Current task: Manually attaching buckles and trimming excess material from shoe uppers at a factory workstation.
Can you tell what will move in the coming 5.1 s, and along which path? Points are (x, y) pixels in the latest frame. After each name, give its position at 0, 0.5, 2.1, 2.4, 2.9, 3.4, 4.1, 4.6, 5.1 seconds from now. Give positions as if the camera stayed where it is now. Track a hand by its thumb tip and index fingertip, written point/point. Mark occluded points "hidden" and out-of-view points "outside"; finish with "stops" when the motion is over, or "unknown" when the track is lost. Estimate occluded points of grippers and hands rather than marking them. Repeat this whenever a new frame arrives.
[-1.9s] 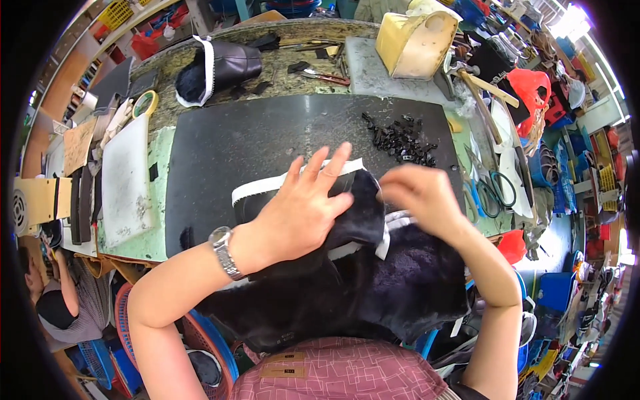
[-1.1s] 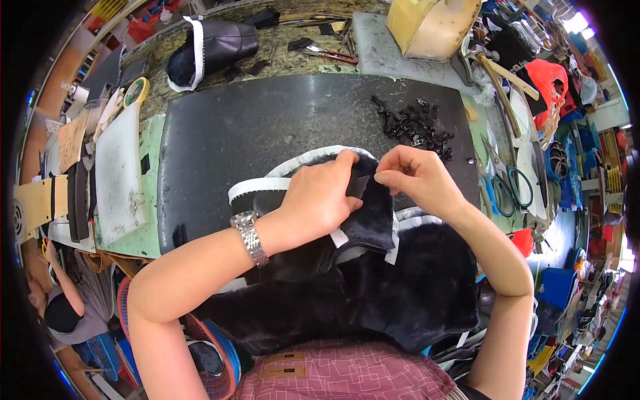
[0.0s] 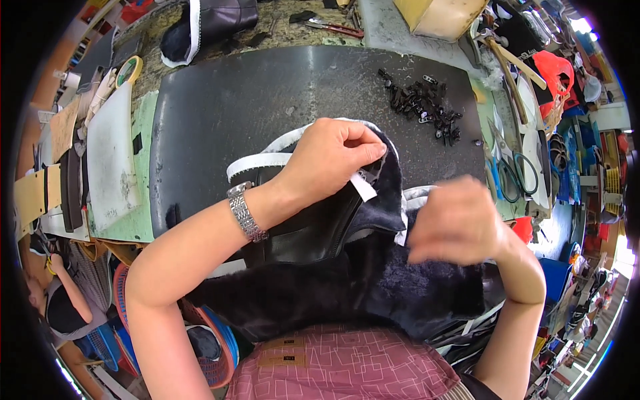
black fur-lined boot upper: (330, 205) (330, 207) (274, 210) (275, 213) (276, 211) (276, 214) (283, 216) stops
left hand: (383, 151)/(381, 154) (384, 150)/(380, 152) (283, 142)/(296, 144) (292, 149)/(304, 156) (285, 141)/(295, 159) (292, 160)/(293, 173) (291, 167)/(288, 179) (301, 172)/(301, 181) (299, 159)/(299, 172)
right hand: (411, 233)/(412, 218) (404, 249)/(401, 235) (321, 191)/(308, 96) (320, 194)/(300, 103) (322, 196)/(300, 102) (328, 190)/(312, 100) (322, 192)/(312, 100) (323, 190)/(311, 108) (326, 222)/(316, 208)

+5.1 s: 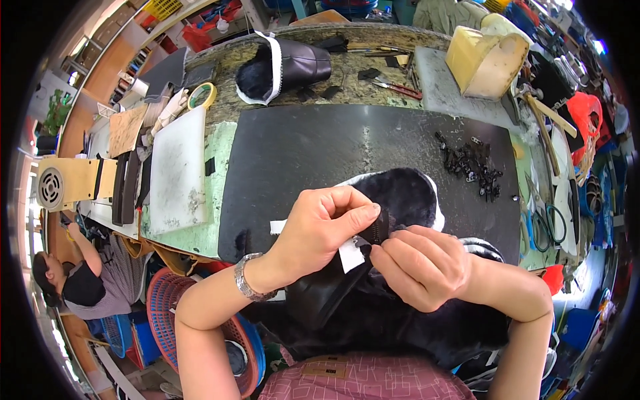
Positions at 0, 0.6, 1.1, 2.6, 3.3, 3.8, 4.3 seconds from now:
black fur-lined boot upper: (355, 250) (348, 132) (317, 204) (371, 221) (384, 223) (386, 222) (381, 224)
green-handled scissors: (543, 216) (543, 216) (543, 216) (543, 207) (481, 227) (471, 225) (464, 231)
left hand: (374, 208)/(371, 218) (293, 95)/(294, 108) (294, 253)/(301, 234) (404, 196)/(405, 192) (407, 207)/(409, 203) (414, 199)/(414, 201) (413, 190)/(415, 194)
right hand: (388, 259)/(384, 247) (397, 265)/(394, 251) (381, 192)/(395, 127) (549, 226)/(555, 216) (496, 259)/(517, 218) (481, 255)/(507, 227) (468, 263)/(504, 242)

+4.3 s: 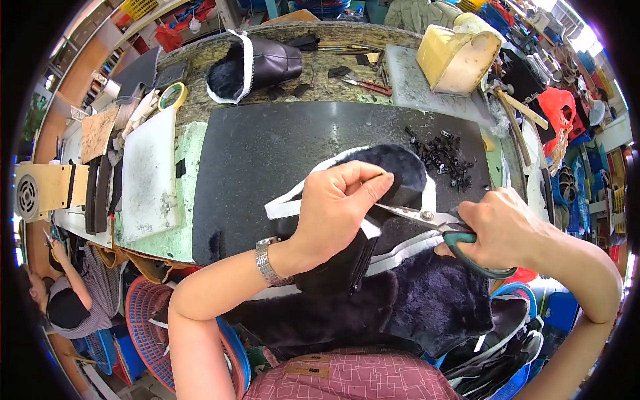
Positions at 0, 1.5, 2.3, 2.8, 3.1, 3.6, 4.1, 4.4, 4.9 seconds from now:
black fur-lined boot upper: (355, 220) (219, 78) stops
black fur-lined boot upper: (375, 305) (352, 304) (367, 249) (365, 249) (365, 253) (359, 256) (361, 256) (362, 256) (357, 264)
green-handled scissors: (440, 221) (515, 196) stops
small black zipper slider: hidden hidden (438, 172) (429, 171) (408, 199) (407, 202) hidden hidden hidden
left hand: (388, 183)/(389, 188) (255, 340)/(285, 324) (376, 225)/(394, 200) (395, 223)/(378, 216) (396, 216)/(394, 190) (398, 209)/(398, 187) (407, 217)/(406, 219) (413, 220)/(408, 220) (396, 196)/(394, 194)
right hand: (446, 252)/(480, 230) (453, 338)/(430, 325) (439, 179)/(445, 176) (434, 171)/(431, 166) (415, 194)/(406, 184) (414, 199)/(408, 148) (409, 227)/(412, 177) (429, 287)/(423, 271) (403, 268)/(408, 263)

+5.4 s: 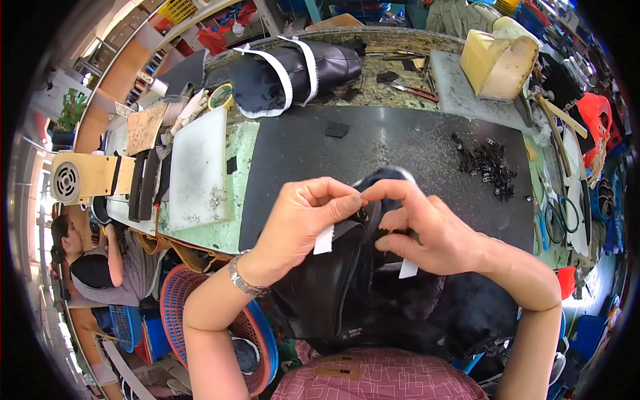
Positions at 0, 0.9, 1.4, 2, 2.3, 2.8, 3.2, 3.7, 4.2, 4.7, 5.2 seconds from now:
black fur-lined boot upper: (345, 260) (352, 266) (351, 270) (352, 259) (370, 252) (382, 262) (388, 262) (384, 237) (345, 215) (342, 221) (378, 194)
left hand: (356, 200)/(362, 197) (370, 230)/(369, 236) (377, 237)/(371, 242) (370, 217)/(369, 226) (388, 208)/(389, 217) (389, 234)/(379, 240) (391, 235)/(384, 241) (378, 183)/(367, 186) (331, 269)/(333, 245) (324, 272)/(320, 249) (339, 172)/(332, 163)
right hand: (386, 243)/(373, 195) (388, 250)/(373, 189) (390, 248)/(384, 202) (391, 264)/(383, 247) (404, 249)/(407, 232) (409, 252)/(400, 249) (407, 268)/(397, 266) (414, 266)/(401, 250) (412, 204)/(423, 145) (399, 215)/(411, 145) (465, 250)/(467, 222)

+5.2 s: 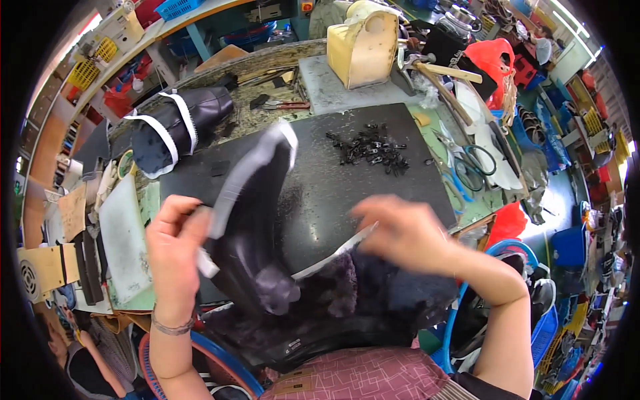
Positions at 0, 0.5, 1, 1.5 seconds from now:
black fur-lined boot upper: (252, 220) (298, 245) (286, 249) (291, 252)
green-handled scissors: (465, 160) (489, 168) (370, 218) (365, 229)
left hand: (211, 214)/(205, 207) (313, 223)/(305, 218) (307, 222)/(302, 216) (312, 218)/(307, 212)
right hand: (369, 239)/(361, 212) (475, 185)/(483, 152) (406, 244)/(411, 198) (386, 264)/(417, 217)

